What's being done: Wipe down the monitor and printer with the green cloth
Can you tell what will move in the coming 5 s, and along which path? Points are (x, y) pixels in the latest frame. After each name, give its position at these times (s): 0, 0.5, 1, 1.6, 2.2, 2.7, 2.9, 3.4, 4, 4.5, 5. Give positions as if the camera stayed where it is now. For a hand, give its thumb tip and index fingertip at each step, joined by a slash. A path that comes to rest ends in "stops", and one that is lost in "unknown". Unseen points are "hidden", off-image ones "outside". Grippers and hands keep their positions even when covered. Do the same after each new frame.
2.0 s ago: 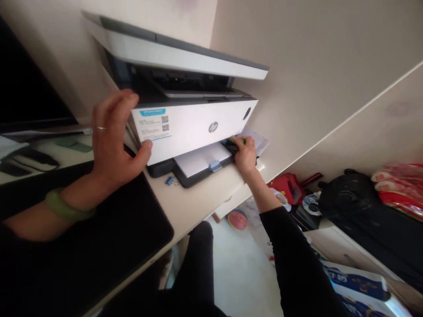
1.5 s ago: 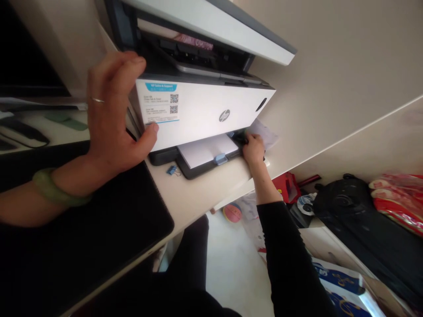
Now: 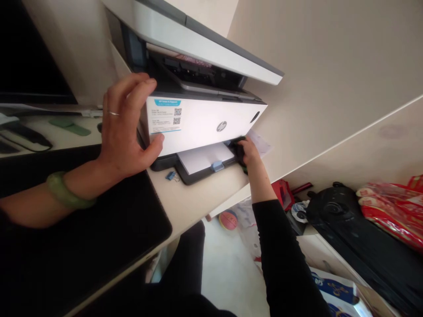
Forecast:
green and grey cloth: (240, 149) (239, 150) (237, 147) (245, 140) (229, 133) (240, 127) (235, 129) (247, 131) (246, 131) (250, 111) (259, 110)
right hand: (236, 142)/(237, 137) (236, 143)/(236, 138) (238, 150)/(234, 141) (243, 139)/(245, 133) (231, 142)/(228, 132) (237, 137)/(240, 120) (237, 139)/(232, 124) (246, 139)/(249, 124) (245, 139)/(247, 125) (244, 128)/(246, 103) (258, 119)/(263, 99)

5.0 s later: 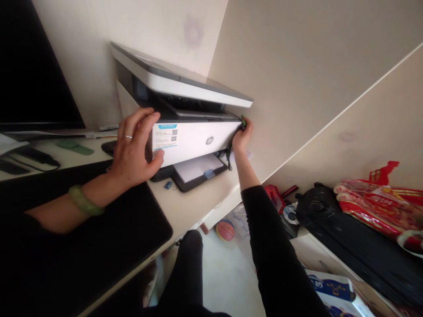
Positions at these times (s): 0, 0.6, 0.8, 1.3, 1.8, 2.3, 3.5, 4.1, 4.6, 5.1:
green and grey cloth: (241, 127) (227, 146) (222, 146) (188, 138) (214, 150) (174, 146) (115, 119) (133, 127) (138, 144) (131, 118)
left hand: (164, 152)/(162, 114) (164, 152)/(161, 113) (167, 154)/(162, 116) (167, 153)/(162, 116) (161, 154)/(161, 115) (158, 147)/(160, 114) (88, 87)/(94, 91) (161, 145)/(146, 106) (160, 156)/(138, 122) (143, 111)/(131, 92)
right hand: (240, 133)/(242, 118) (222, 148)/(230, 138) (212, 147)/(223, 134) (182, 157)/(172, 138) (223, 127)/(232, 132) (150, 165)/(173, 136) (213, 155)/(202, 132) (191, 166)/(185, 150) (178, 140)/(168, 117) (163, 143)/(155, 115)

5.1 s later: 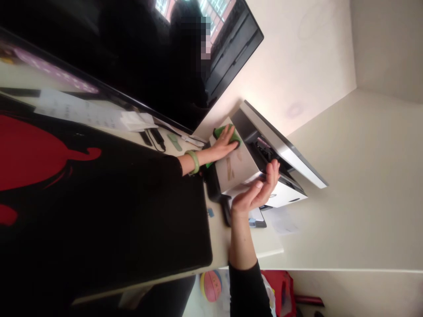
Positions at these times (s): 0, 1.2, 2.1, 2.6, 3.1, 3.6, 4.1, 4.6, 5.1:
green and grey cloth: (223, 141) (221, 140) (217, 153) (205, 156) (214, 169) (212, 154) (226, 177) (243, 180) (246, 177)
left hand: (238, 143)/(235, 125) (242, 139)/(230, 127) (228, 153)/(226, 141) (238, 134)/(225, 138) (222, 156)/(215, 154) (226, 139)/(230, 130) (219, 188)/(230, 175) (234, 185)/(245, 180) (233, 183)/(244, 180)
right hand: (259, 184)/(271, 165) (258, 184)/(271, 166) (255, 184)/(268, 167) (231, 189)/(234, 171) (242, 173)/(242, 156) (233, 178)/(228, 164) (257, 180)/(271, 159) (262, 186)/(271, 162) (260, 184)/(272, 163)

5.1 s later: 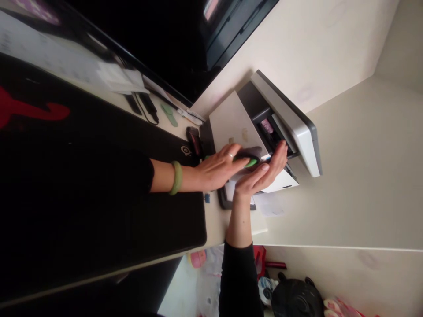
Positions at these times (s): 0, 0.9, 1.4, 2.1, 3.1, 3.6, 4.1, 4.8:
green and grey cloth: (247, 159) (243, 163) (250, 160) (248, 162) (239, 136) (233, 125) (237, 129) (242, 133)
left hand: (233, 165)/(244, 162) (229, 163)/(239, 163) (234, 163)/(243, 165) (234, 165)/(244, 165) (227, 147)/(241, 139) (225, 137)/(235, 130) (227, 136)/(241, 128) (230, 139)/(242, 137)
right hand: (264, 167)/(282, 145) (264, 169)/(282, 145) (264, 169)/(282, 144) (263, 168)/(282, 146) (247, 161)/(268, 141) (248, 162)/(268, 141) stops

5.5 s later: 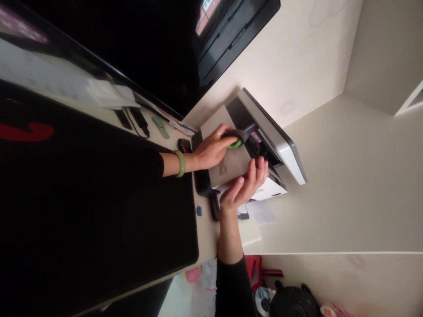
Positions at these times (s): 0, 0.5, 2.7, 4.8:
green and grey cloth: (235, 139) (232, 135) (222, 104) (197, 158)
left hand: (224, 145)/(238, 145) (218, 140)/(234, 136) (215, 115)/(223, 111) (211, 152)/(207, 155)

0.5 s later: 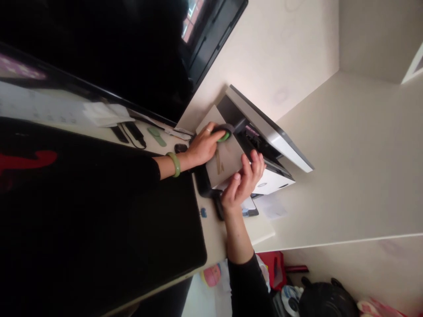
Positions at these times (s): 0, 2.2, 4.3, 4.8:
green and grey cloth: (225, 133) (212, 104) (195, 160) (207, 177)
small black and red device: (181, 149) (181, 149) (180, 158) (165, 143)
left hand: (212, 140)/(228, 134) (208, 116)/(215, 111) (207, 153)/(205, 156) (240, 188)/(236, 170)

